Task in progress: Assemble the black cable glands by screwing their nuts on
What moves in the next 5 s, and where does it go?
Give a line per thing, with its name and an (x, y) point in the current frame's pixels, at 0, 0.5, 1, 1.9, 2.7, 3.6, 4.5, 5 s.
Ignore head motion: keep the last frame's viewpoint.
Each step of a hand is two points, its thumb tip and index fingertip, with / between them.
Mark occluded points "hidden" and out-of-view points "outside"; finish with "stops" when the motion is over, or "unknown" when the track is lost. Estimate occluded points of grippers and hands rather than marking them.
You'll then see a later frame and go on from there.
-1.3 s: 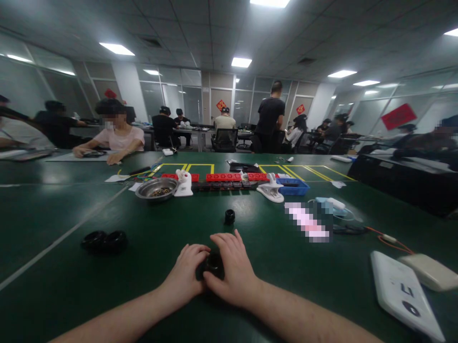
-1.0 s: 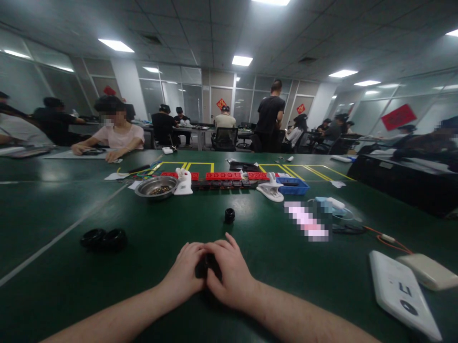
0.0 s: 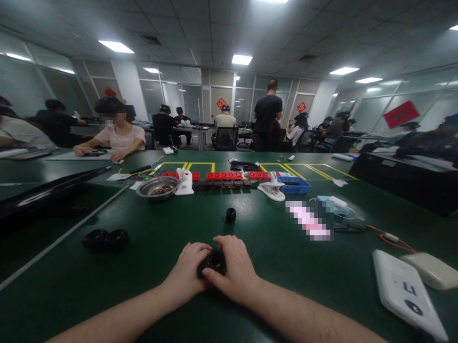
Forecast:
left hand: (212, 279)/(215, 258) (212, 279)/(216, 256) (193, 273)/(191, 251) (114, 257)/(107, 251) (220, 292)/(223, 260) (208, 270)/(212, 254) (210, 271)/(213, 253) (213, 271)/(214, 255)
right hand: (209, 271)/(212, 243) (209, 271)/(211, 248) (208, 274)/(209, 246) (210, 274)/(203, 253) (210, 270)/(211, 251) (213, 272)/(212, 237) (211, 266)/(212, 239) (209, 265)/(215, 236)

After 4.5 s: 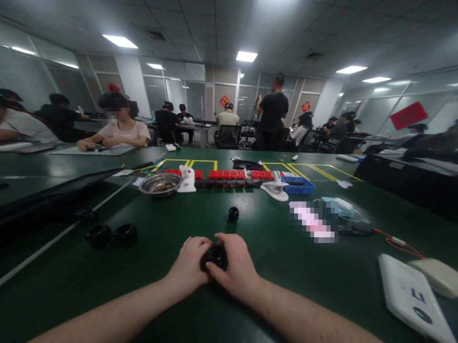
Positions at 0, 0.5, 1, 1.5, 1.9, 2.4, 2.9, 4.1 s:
right hand: (214, 265)/(215, 238) (212, 264)/(218, 235) (209, 268)/(216, 234) (215, 269)/(215, 235) (221, 272)/(211, 239) (221, 269)/(212, 241) (216, 265)/(213, 240) (220, 273)/(212, 236)

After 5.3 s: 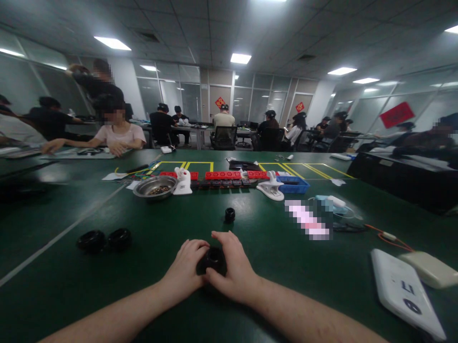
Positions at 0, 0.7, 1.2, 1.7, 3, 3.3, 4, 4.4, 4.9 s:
left hand: (208, 273)/(214, 254) (213, 275)/(214, 255) (214, 274)/(214, 254) (214, 274)/(214, 254) (209, 273)/(214, 255) (216, 278)/(210, 263) (208, 273)/(215, 256) stops
right hand: (214, 272)/(212, 236) (213, 264)/(214, 236) (216, 264)/(218, 232) (220, 265)/(214, 236) (209, 274)/(211, 239) (219, 266)/(212, 241) (209, 270)/(205, 244) (215, 269)/(209, 241) (214, 269)/(210, 239)

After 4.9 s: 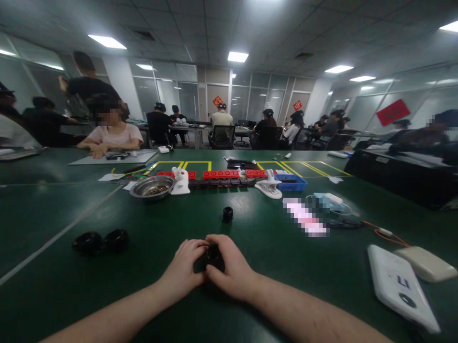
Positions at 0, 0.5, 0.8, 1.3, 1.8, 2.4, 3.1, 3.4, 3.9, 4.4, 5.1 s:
right hand: (212, 268)/(208, 239) (210, 270)/(210, 235) (214, 268)/(207, 242) (215, 267)/(208, 241) (217, 266)/(210, 239) (217, 260)/(211, 236) (217, 256)/(209, 242) (213, 259)/(214, 240) (213, 260)/(216, 237) stops

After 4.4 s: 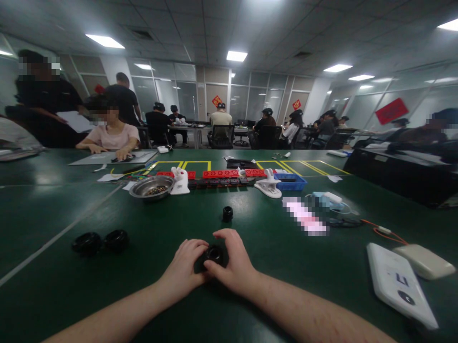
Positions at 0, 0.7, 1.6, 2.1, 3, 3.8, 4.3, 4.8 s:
right hand: (212, 262)/(214, 237) (214, 263)/(210, 242) (213, 261)/(211, 239) (212, 263)/(207, 246) (209, 272)/(207, 243) (214, 276)/(206, 239) (214, 271)/(206, 241) (212, 266)/(207, 246)

